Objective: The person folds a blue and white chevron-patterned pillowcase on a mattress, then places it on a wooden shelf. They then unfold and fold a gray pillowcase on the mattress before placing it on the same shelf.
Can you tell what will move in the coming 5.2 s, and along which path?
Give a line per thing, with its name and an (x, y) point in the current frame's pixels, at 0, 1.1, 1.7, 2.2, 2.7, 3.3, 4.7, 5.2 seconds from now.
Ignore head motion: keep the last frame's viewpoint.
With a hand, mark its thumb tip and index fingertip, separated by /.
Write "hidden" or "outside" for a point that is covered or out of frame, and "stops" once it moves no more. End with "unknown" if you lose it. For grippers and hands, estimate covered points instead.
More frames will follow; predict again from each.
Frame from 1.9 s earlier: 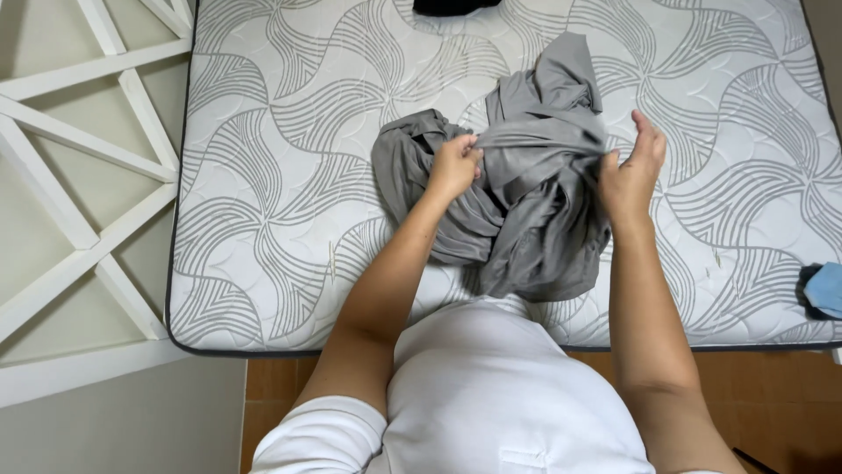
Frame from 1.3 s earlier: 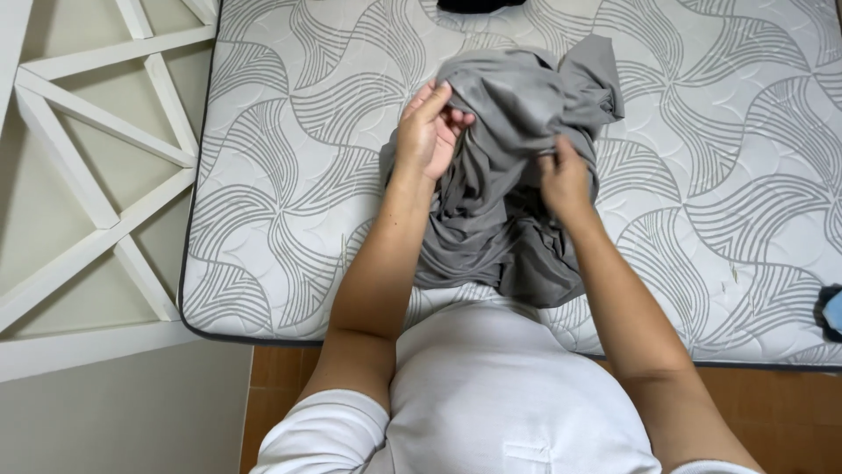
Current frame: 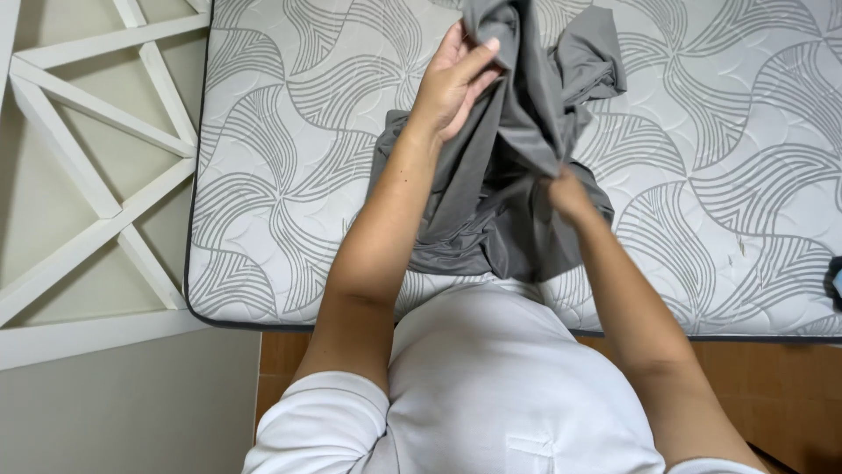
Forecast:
gray cloth sheet: (507, 151) (490, 128) (485, 131) (510, 145) (490, 139) (486, 117) (496, 154) (492, 156)
left hand: (486, 46)/(480, 10) (408, 50)/(406, 28) (479, 164)/(471, 162) (409, 95)/(422, 82) (483, 179)/(467, 144) (400, 117)/(400, 98) (456, 108)/(471, 102) (421, 95)/(415, 120)
right hand: (540, 179)/(538, 168) (521, 193)/(518, 194) (554, 81)/(541, 71) (482, 214)/(469, 221) (504, 123)/(489, 129) (463, 163)/(468, 117) (473, 191)/(480, 157) (515, 135)/(510, 127)

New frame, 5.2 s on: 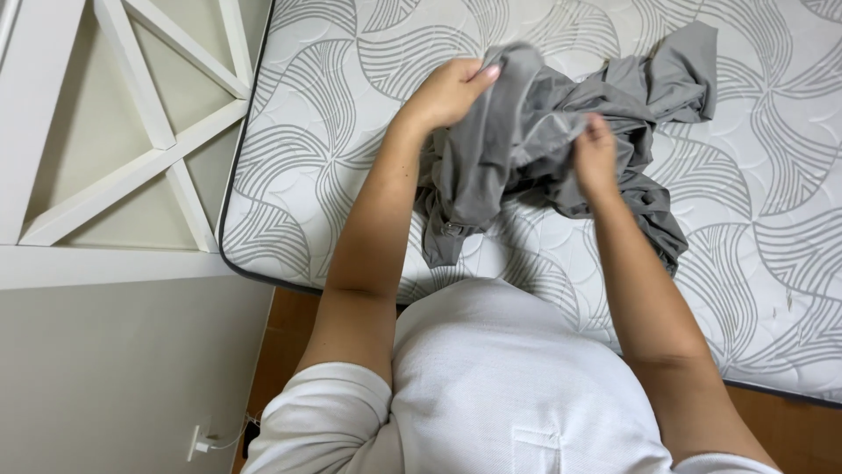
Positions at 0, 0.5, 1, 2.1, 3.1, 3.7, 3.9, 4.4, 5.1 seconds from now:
gray cloth sheet: (553, 142) (543, 124) (565, 128) (555, 130) (569, 118) (566, 124) (567, 118) stops
left hand: (500, 63)/(486, 89) (453, 69)/(424, 20) (465, 151)/(468, 133) (510, 132)/(520, 114) (567, 166)/(593, 110) (566, 161)/(561, 150) (557, 142)/(556, 134) (478, 33)/(480, 33) (539, 122)/(537, 114)
right hand: (578, 125)/(575, 115) (654, 89)/(647, 96) (768, 42)/(766, 54) (569, 124)/(563, 122) (573, 135)/(567, 147) (572, 136)/(574, 124) (567, 147)/(576, 113) (574, 135)/(604, 102) (578, 100)/(589, 59)

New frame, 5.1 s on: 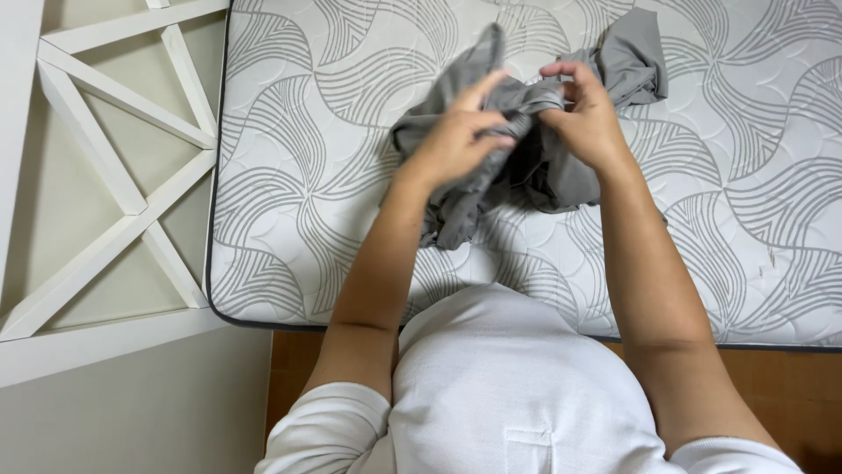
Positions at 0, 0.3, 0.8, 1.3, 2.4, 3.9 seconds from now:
gray cloth sheet: (526, 132) (525, 134) (510, 127) (510, 145) (498, 135) (525, 154)
left hand: (506, 138)/(503, 130) (514, 140)/(517, 130) (362, 53)/(359, 53) (513, 153)/(515, 141) (348, 44)/(355, 42) (544, 142)/(551, 123)
right hand: (541, 112)/(545, 72) (534, 145)/(542, 90) (626, 117)/(627, 115) (510, 98)/(503, 102) (528, 179)/(538, 164) (549, 151)/(547, 138)

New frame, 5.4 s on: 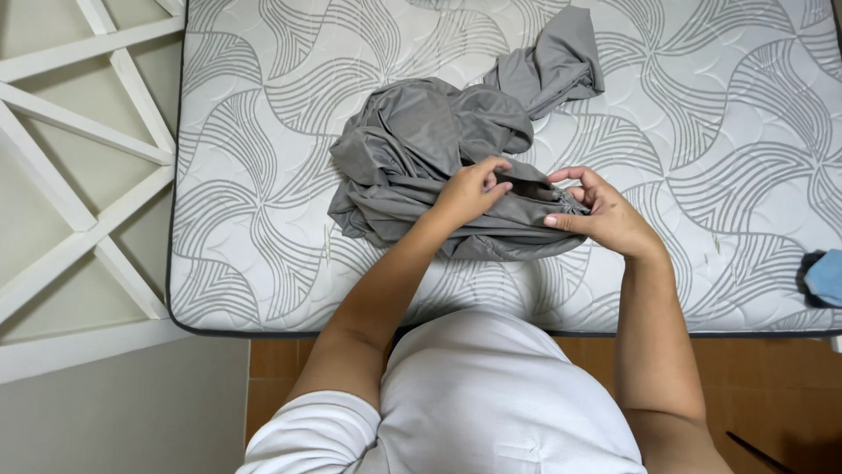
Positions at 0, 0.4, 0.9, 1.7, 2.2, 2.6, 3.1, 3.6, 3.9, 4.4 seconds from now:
gray cloth sheet: (460, 158) (478, 150) (505, 143) (500, 140) (482, 139) (498, 137) (491, 138) (495, 135) (491, 138) (499, 128)
left hand: (509, 186)/(507, 171) (497, 162)/(495, 157) (527, 185)/(525, 180) (521, 152)/(520, 148) (553, 121)/(549, 113) (533, 141)/(528, 130) (517, 167)/(512, 162) (543, 117)/(538, 114) (531, 117)/(536, 111) (496, 76)/(505, 62)
right hand: (551, 223)/(550, 180) (583, 190)/(580, 163) (629, 176)/(635, 146) (643, 193)/(649, 170) (545, 137)/(548, 120) (534, 155)/(533, 150) (625, 142)/(623, 145) (626, 106)/(641, 95) (535, 129)/(538, 126) (569, 94)/(581, 88)

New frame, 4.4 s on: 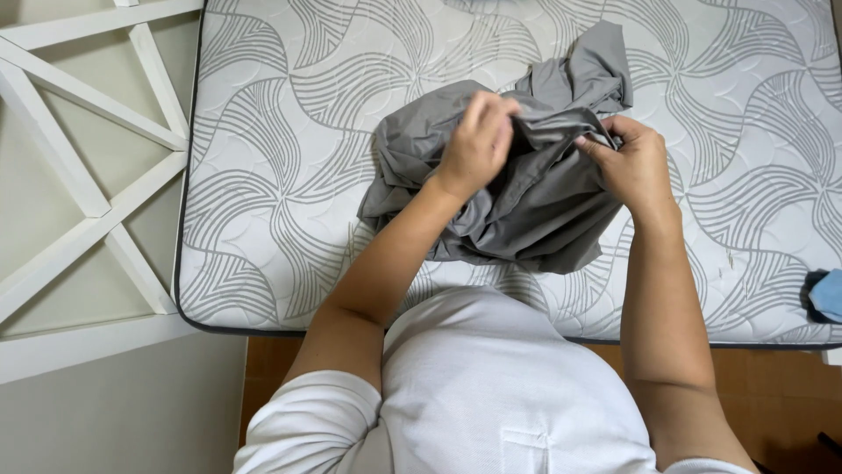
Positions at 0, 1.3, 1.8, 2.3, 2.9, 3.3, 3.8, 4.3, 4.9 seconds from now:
left hand: (507, 122)/(517, 109) (504, 164)/(518, 155) (522, 176)/(515, 168) (500, 167)/(497, 162) (459, 128)/(463, 121) (467, 140)/(476, 117) (468, 144)/(475, 114) (415, 124)/(418, 113) (411, 101)/(419, 70)
right hand: (579, 143)/(591, 138) (595, 131)/(610, 137) (573, 139)/(591, 138) (609, 127)/(623, 134) (560, 95)/(575, 102) (515, 121)/(516, 118) (629, 108)/(624, 120) (568, 136)/(571, 139) (532, 176)/(532, 175)

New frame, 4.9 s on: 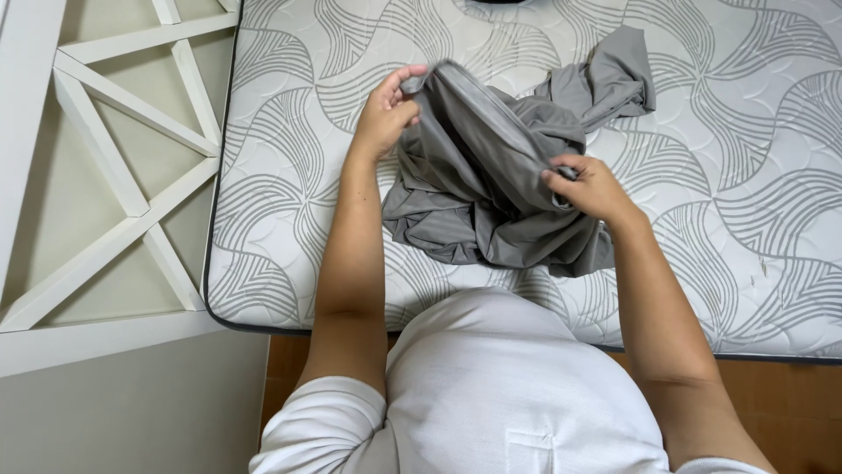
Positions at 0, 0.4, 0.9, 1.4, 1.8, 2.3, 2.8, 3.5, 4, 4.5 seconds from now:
left hand: (421, 105)/(429, 74) (521, 152)/(490, 106) (511, 177)/(506, 184) (508, 177)/(515, 169) (445, 177)/(464, 151) (442, 123)/(458, 116) (399, 120)/(388, 99) (481, 165)/(479, 156) (480, 141)/(479, 137) (447, 119)/(445, 115)
right hand: (545, 176)/(545, 175) (514, 179)/(514, 176) (496, 205)/(498, 195) (519, 186)/(523, 146) (561, 153)/(565, 147) (568, 144)/(581, 140) (492, 179)/(512, 171) (500, 192)/(498, 158) (493, 198)/(503, 156) (490, 216)/(491, 200)

